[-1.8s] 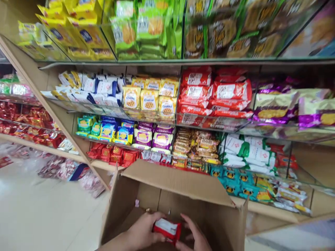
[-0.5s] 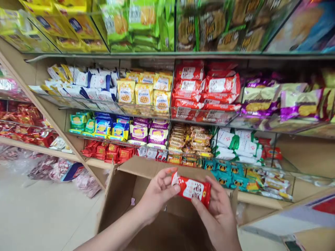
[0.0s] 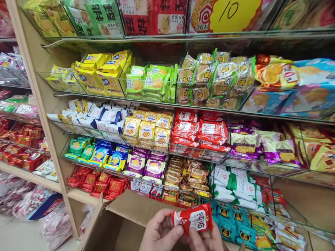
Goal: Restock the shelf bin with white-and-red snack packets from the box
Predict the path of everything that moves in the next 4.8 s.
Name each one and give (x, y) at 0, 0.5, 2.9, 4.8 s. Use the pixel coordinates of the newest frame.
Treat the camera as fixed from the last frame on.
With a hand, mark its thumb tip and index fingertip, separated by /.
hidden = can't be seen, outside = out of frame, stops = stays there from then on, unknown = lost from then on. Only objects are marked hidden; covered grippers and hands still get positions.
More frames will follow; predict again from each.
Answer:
red snack packet with white label: (193, 219) (188, 217) (203, 123) (220, 124)
empty brown cardboard box: (131, 227) (131, 227) (197, 217) outside
left hand: (182, 228)/(177, 218) (178, 235)/(183, 215) (207, 114)/(203, 114) (106, 244)/(99, 220)

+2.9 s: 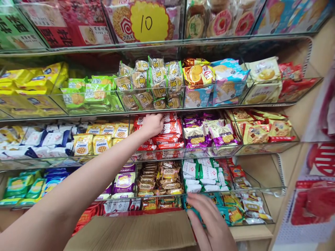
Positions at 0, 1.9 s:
red snack packet with white label: (167, 127) (181, 124)
empty brown cardboard box: (139, 234) outside
left hand: (163, 119)/(161, 119) outside
right hand: (185, 208)/(181, 192) outside

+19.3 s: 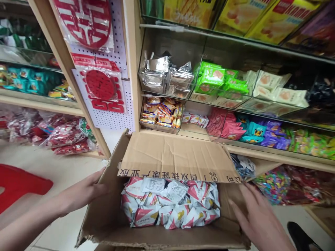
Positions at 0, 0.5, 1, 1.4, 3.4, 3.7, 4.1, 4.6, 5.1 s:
cardboard box of white-and-red snack packets: (167, 194) (173, 177) (176, 185) (175, 172) (177, 162) stops
right hand: (232, 200)/(233, 191) (229, 158)/(232, 135) (210, 155)/(209, 155) (204, 147)/(203, 147) unknown

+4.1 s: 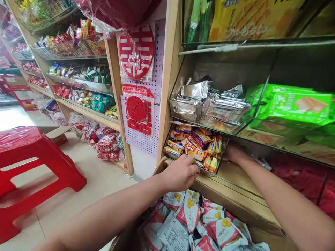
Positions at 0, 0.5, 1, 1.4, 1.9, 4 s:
bunch of white-and-red snack packets: (242, 159) (243, 160) (243, 161) (247, 166) (249, 174) (258, 173)
left hand: (197, 176)/(198, 176) (196, 173)/(199, 174) (197, 173)/(198, 175) (232, 184)/(245, 181) unknown

